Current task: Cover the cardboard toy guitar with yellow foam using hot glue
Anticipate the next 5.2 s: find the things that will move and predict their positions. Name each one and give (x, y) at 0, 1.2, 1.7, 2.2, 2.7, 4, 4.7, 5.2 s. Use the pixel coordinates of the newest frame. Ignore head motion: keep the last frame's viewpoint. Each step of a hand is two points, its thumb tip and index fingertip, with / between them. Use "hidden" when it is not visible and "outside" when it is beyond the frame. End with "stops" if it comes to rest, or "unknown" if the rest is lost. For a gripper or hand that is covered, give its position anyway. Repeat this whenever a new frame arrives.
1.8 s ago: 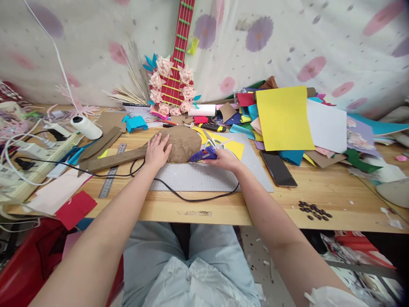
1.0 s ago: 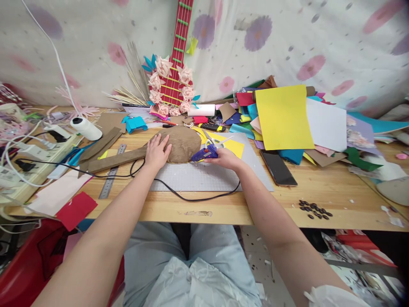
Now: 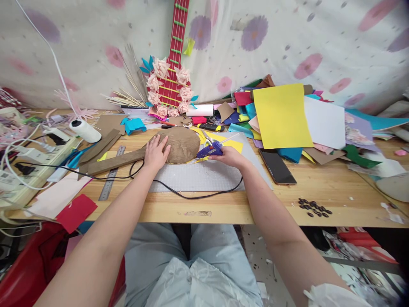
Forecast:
brown cardboard toy guitar: hidden (171, 147) (171, 147) (171, 147) (170, 146) (163, 144) stops
blue hot glue gun: (212, 150) (213, 149) (214, 146) (215, 147) (254, 138) (251, 143) stops
right hand: (208, 157)/(210, 155) (210, 156)/(212, 154) (210, 153)/(214, 152) (211, 153)/(214, 152) (246, 141)/(250, 144) (182, 162)/(177, 144) (181, 163)/(177, 148) (182, 164)/(176, 149)

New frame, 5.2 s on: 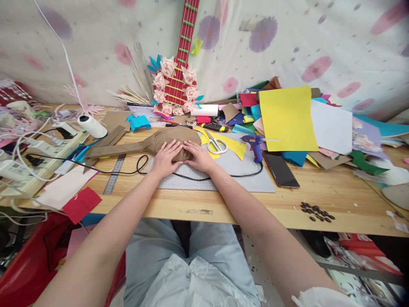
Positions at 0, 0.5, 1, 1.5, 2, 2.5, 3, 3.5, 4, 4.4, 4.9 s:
left hand: (183, 162)/(184, 145) (183, 162)/(184, 146) (182, 159)/(184, 147) (179, 154)/(181, 150) (185, 161)/(184, 143) (175, 163)/(178, 145) (183, 163)/(184, 145) stops
right hand: (185, 162)/(180, 147) (185, 162)/(180, 147) (186, 155)/(181, 149) (199, 145)/(195, 143) (199, 145)/(198, 143) (184, 162)/(180, 145) (182, 162)/(179, 147) (181, 164)/(178, 148) (182, 165)/(178, 147) (182, 161)/(179, 148) (185, 161)/(178, 149)

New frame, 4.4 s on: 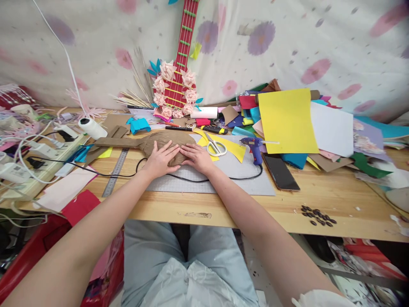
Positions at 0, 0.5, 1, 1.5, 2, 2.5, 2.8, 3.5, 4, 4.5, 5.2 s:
left hand: (178, 165)/(183, 149) (180, 163)/(184, 150) (179, 164)/(184, 151) (178, 163)/(183, 150) (177, 156)/(173, 155) (185, 159)/(184, 161) (185, 155)/(181, 156) (184, 159)/(182, 158) (184, 158)/(182, 159) (171, 147)/(168, 143) (182, 162)/(182, 145)
right hand: (182, 163)/(178, 150) (185, 163)/(178, 152) (184, 162)/(177, 153) (184, 161)/(178, 151) (187, 157)/(182, 147) (188, 156)/(183, 147) (188, 154)/(183, 145) (189, 155)/(185, 146) (189, 155)/(184, 146) (189, 154)/(185, 145) (188, 159)/(184, 147)

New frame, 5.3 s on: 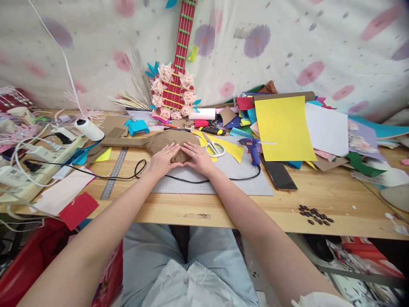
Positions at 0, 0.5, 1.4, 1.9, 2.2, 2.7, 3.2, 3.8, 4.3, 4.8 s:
brown cardboard toy guitar: (167, 144) (169, 145) (173, 146) (173, 146) (172, 147) (172, 146) (172, 146) (172, 145) (171, 146) (174, 129)
left hand: (183, 163)/(183, 147) (176, 164)/(176, 142) (168, 150)/(172, 145) (166, 150)/(169, 152) (163, 149)/(162, 158) (171, 161)/(160, 141) (169, 157)/(159, 140) (158, 151)/(150, 139) (145, 158)/(144, 143) (155, 152)/(146, 138)

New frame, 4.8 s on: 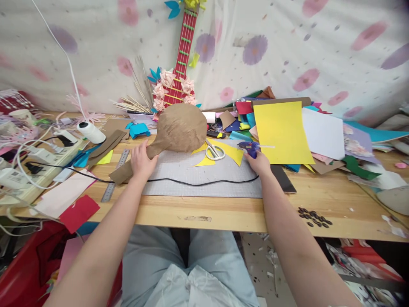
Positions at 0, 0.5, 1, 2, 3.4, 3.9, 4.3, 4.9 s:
brown cardboard toy guitar: (175, 132) (178, 139) (178, 141) (178, 143) (177, 143) (180, 144) (181, 146) (181, 148)
blue hot glue gun: (251, 149) (212, 153) (208, 155) (205, 157) (245, 144) (249, 150) stops
left hand: (156, 155)/(147, 141) (161, 158)/(152, 144) (162, 160)/(155, 150) stops
right hand: (245, 154)/(249, 155) (209, 158)/(212, 157) (202, 160)/(206, 158) (202, 162)/(209, 162) (236, 147)/(238, 150) (249, 146)/(270, 139) (191, 165)/(190, 144) (186, 158)/(185, 147)

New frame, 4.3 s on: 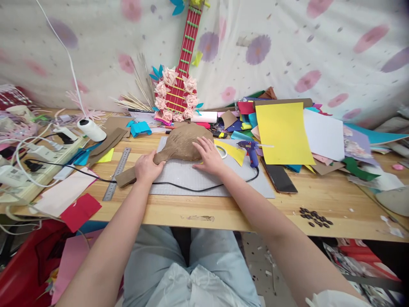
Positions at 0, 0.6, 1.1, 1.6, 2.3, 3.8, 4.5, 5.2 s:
brown cardboard toy guitar: (183, 145) (183, 146) (183, 146) (183, 146) (183, 146) (179, 137) (180, 145) (183, 138)
left hand: (163, 161)/(157, 152) (164, 161)/(157, 152) (164, 162)/(157, 151) (164, 161)/(156, 151) (164, 162)/(157, 151) (170, 140)/(159, 134) (174, 152)/(172, 157) (170, 152)/(172, 158)
right hand: (193, 164)/(193, 143) (189, 157)/(187, 146) (192, 161)/(187, 146) (188, 161)/(186, 146) (192, 155)/(187, 147) (204, 149)/(209, 147) (202, 151)/(207, 149) (201, 150)/(206, 144)

